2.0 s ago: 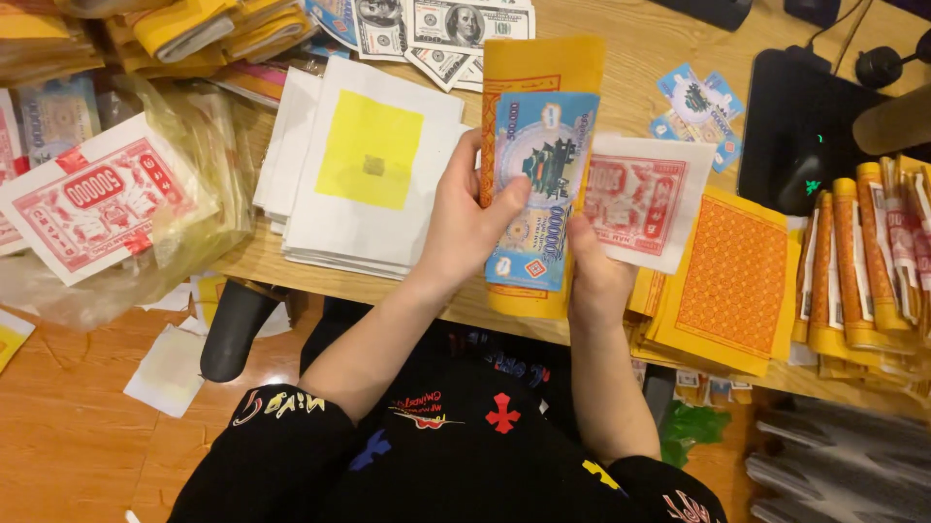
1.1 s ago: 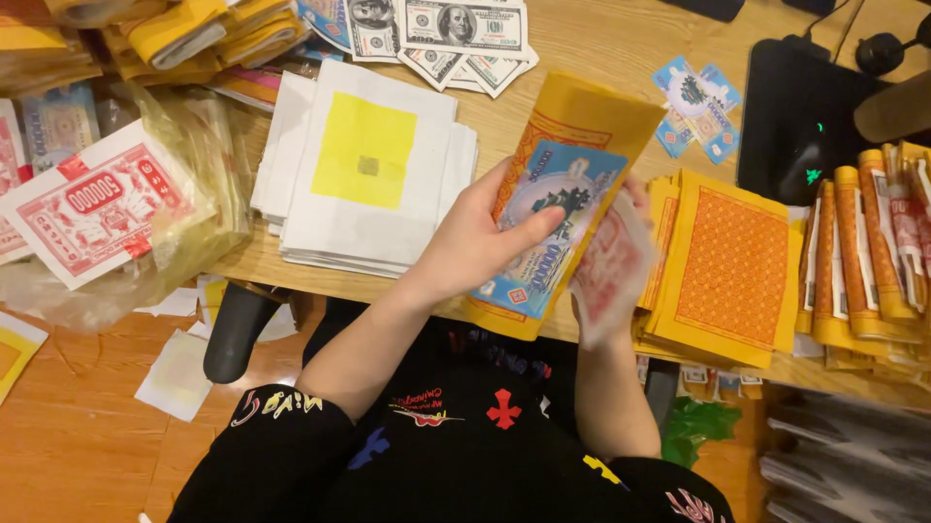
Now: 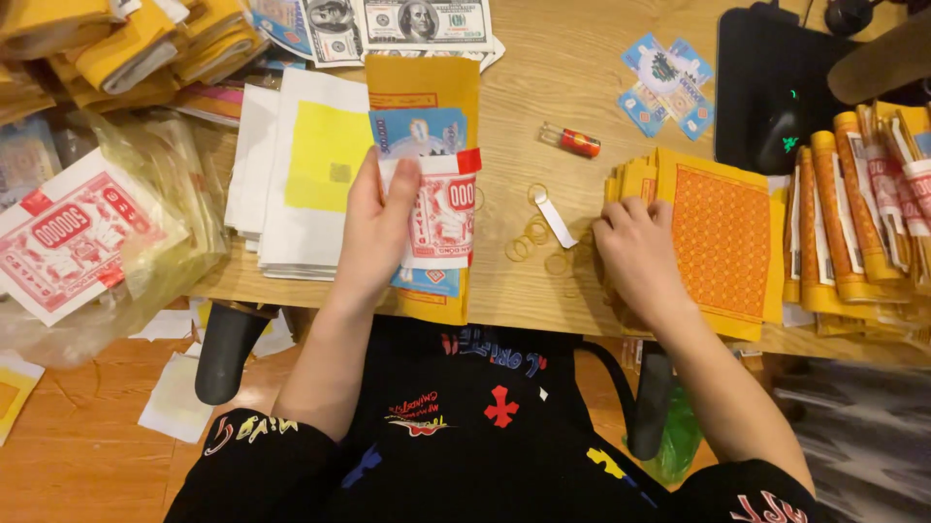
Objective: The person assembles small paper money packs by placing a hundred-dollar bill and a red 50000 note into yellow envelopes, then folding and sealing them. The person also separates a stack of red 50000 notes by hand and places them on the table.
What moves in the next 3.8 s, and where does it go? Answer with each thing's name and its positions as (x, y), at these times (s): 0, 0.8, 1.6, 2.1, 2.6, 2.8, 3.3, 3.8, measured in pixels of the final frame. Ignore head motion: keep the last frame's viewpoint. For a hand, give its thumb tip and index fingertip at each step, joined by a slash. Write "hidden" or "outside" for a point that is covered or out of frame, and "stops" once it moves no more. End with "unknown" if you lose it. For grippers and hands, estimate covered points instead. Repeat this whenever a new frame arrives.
yellow paper pack with blue note: (422, 189) (489, 232) (510, 254) (535, 220) (536, 156) (506, 185) (575, 174) (555, 129)
red 50000 note wrapper: (433, 208) (492, 251) (506, 275) (528, 257) (568, 212) (564, 216) (553, 225) (552, 178)
left hand: (409, 158)/(414, 135) (480, 200)/(498, 185) (502, 223)/(525, 211) (529, 227)/(516, 210) (568, 224)/(557, 222) (513, 230)/(548, 202) (529, 188)/(523, 126) (521, 158)/(518, 138)
right hand: (596, 233)/(600, 229) (582, 219)/(589, 225) (571, 264)/(553, 277) (531, 246)/(546, 208) (555, 200)/(563, 203) (540, 201)/(550, 193) (572, 201)/(600, 171) (543, 191)/(562, 165)

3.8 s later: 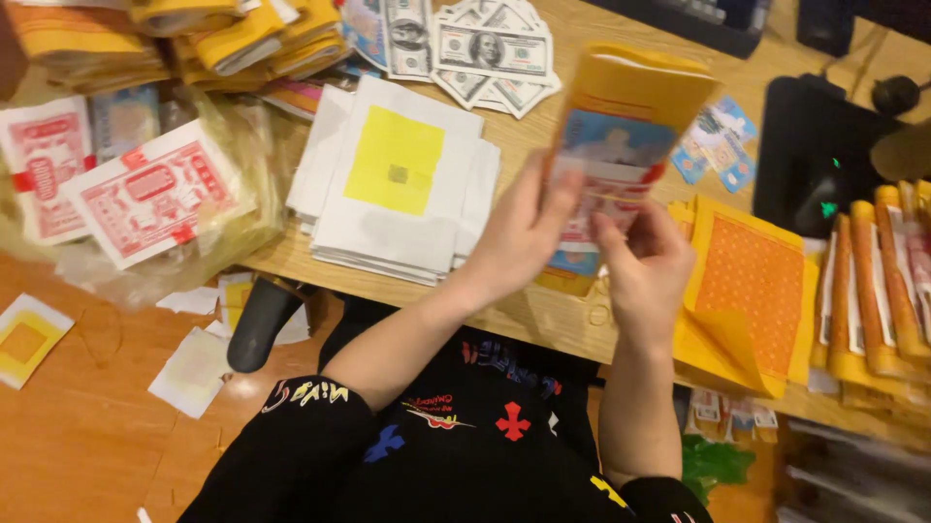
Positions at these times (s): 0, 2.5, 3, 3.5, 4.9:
stack of red 50000 notes with red tabs: (153, 193) (153, 193) (153, 193) (153, 193) (191, 176)
left hand: (584, 178)/(579, 164) (524, 215)/(534, 222) (524, 210)/(533, 213) (388, 151)/(384, 138) (225, 201)/(173, 129)

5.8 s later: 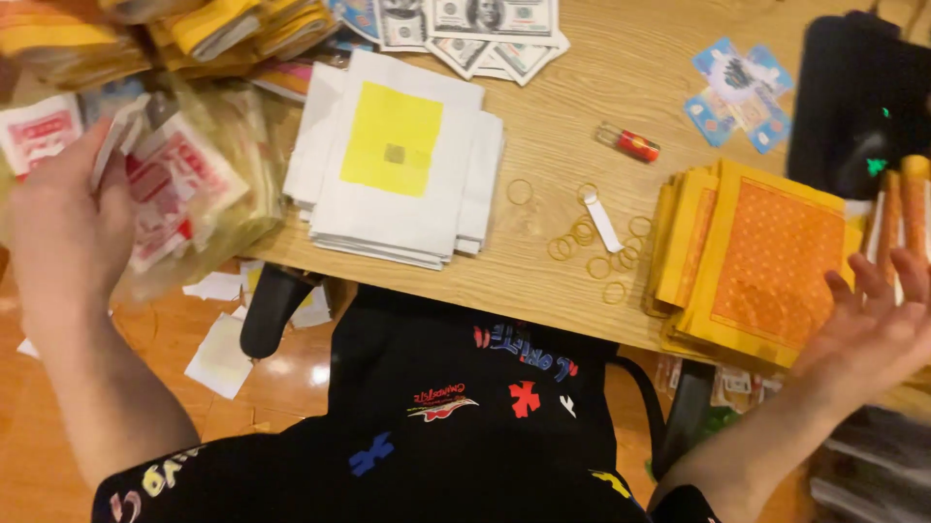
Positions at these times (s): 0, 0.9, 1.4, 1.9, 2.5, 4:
stack of red 50000 notes with red tabs: (116, 142) (576, 205) (577, 212) (609, 182) (598, 167) (620, 166)
stack of red 50000 notes: hidden hidden hidden hidden (654, 220) (569, 173)
left hand: (108, 164)/(109, 132) (576, 194)/(579, 164) (585, 199)/(581, 172) (585, 218)/(586, 201) (604, 221)/(612, 214) (576, 199)/(586, 204)
right hand: (915, 302)/(925, 268) (548, 273)/(600, 188) (545, 270)/(595, 186) (560, 263)/(617, 185) (618, 226)/(629, 197) (584, 228)/(606, 200)

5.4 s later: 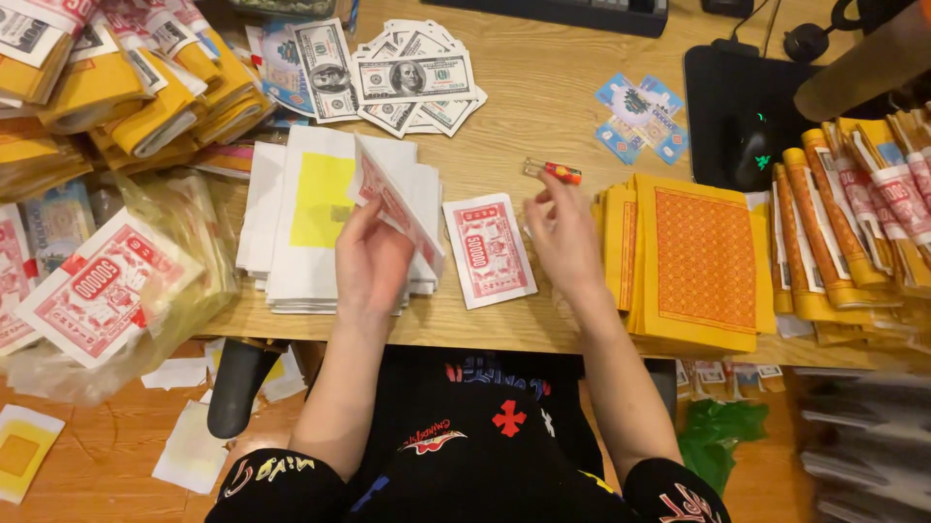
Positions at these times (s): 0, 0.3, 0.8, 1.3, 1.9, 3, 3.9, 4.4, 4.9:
stack of red 50000 notes with red tabs: (396, 203) (432, 239) (451, 246) (472, 267) (485, 258) (466, 235) (476, 230) (455, 241) (471, 232)
red lighter: (554, 171) (541, 170) (555, 162) hidden hidden hidden hidden hidden (464, 257)
left hand: (380, 199)/(379, 186) (407, 213)/(448, 195) (442, 227)/(490, 216) (463, 224)/(509, 220) (469, 223)/(517, 202) (469, 199)/(509, 191) (454, 189)/(508, 194) (434, 174)/(503, 186) (424, 196)/(497, 197)
right hand: (525, 205)/(538, 175) (552, 182)/(554, 157) (560, 168)/(541, 157) (484, 278)/(472, 273) (491, 276)/(477, 258) (476, 268)/(468, 262) (481, 242)/(472, 236) (465, 269)/(455, 250) (473, 269)/(474, 248)

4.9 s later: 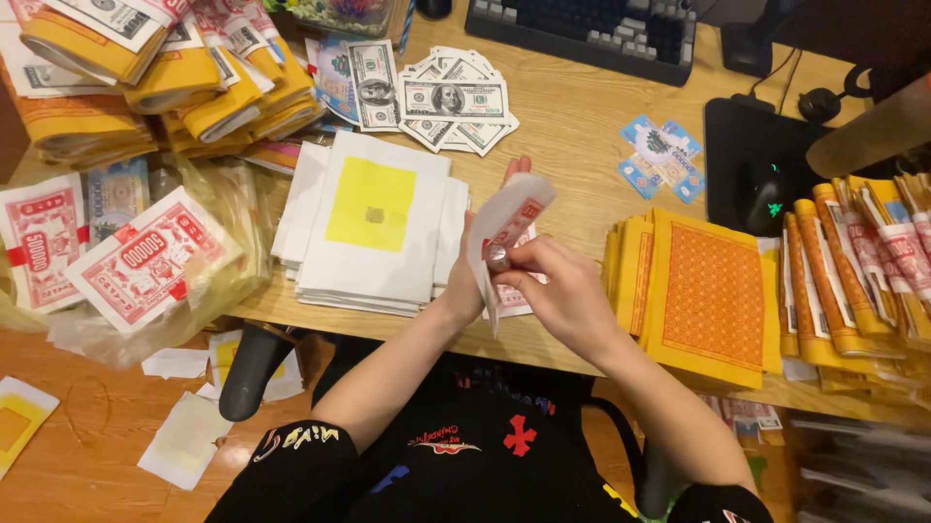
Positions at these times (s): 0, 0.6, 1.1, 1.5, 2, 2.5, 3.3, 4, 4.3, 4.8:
stack of red 50000 notes with red tabs: (502, 240) (518, 221) (503, 250) (513, 225) (510, 237) (515, 254) (487, 242) (508, 255) (495, 257) (495, 252)
red lighter: (498, 259) (508, 261) (516, 263) (514, 255) (511, 245) hidden hidden hidden hidden hidden
left hand: (460, 203)/(529, 210) (483, 218)/(529, 209) (467, 197)/(534, 212) (487, 197)/(544, 195) (494, 204)/(537, 174) (496, 206)/(541, 168) (476, 200)/(525, 162) (462, 238)/(517, 156) (468, 214)/(526, 177) (470, 211)/(523, 172)
right hand: (500, 274)/(504, 254) (511, 269)/(497, 258) (515, 277)/(517, 250) (507, 273)/(498, 263) (521, 256)/(515, 231) (516, 262)/(514, 264) (494, 266)/(488, 263) (506, 265)/(502, 262) (497, 265)/(494, 263) (505, 265)/(499, 259)

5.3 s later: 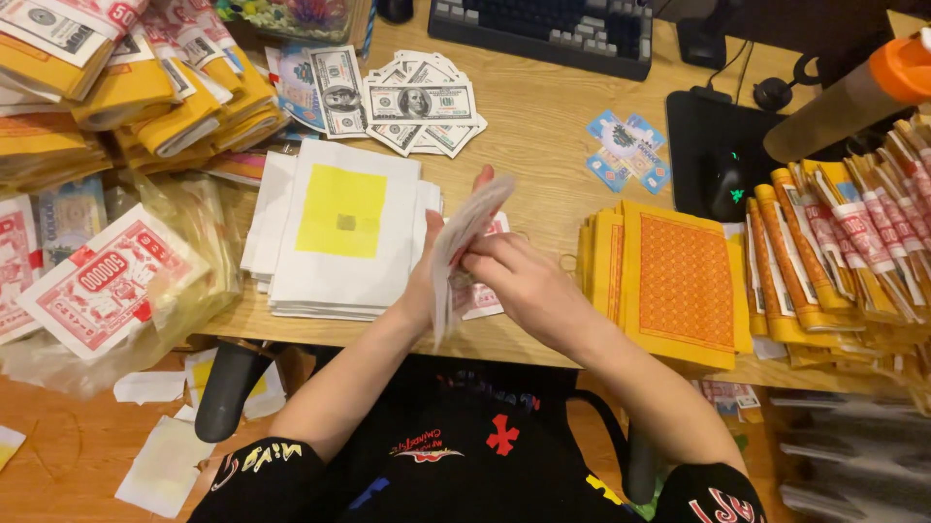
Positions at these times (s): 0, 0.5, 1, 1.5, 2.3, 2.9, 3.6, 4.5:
stack of red 50000 notes with red tabs: (461, 247) (466, 246) (463, 247) (474, 261) (467, 235) (501, 201) (423, 155) (559, 191)
red lighter: hidden hidden hidden hidden (462, 252) (492, 220) (517, 255) hidden
left hand: (429, 205)/(489, 170) (437, 211)/(499, 181) (437, 212)/(482, 170) (441, 222)/(496, 171) (477, 208)/(516, 224) (422, 200)/(490, 192) (415, 181)/(384, 162) (533, 215)/(517, 214)
right hand: (478, 268)/(464, 260) (478, 268)/(465, 258) (475, 270)/(462, 263) (483, 266)/(475, 266) (461, 267)/(468, 239) (483, 224)/(501, 204) (509, 265)/(516, 240) (556, 219)/(572, 194)

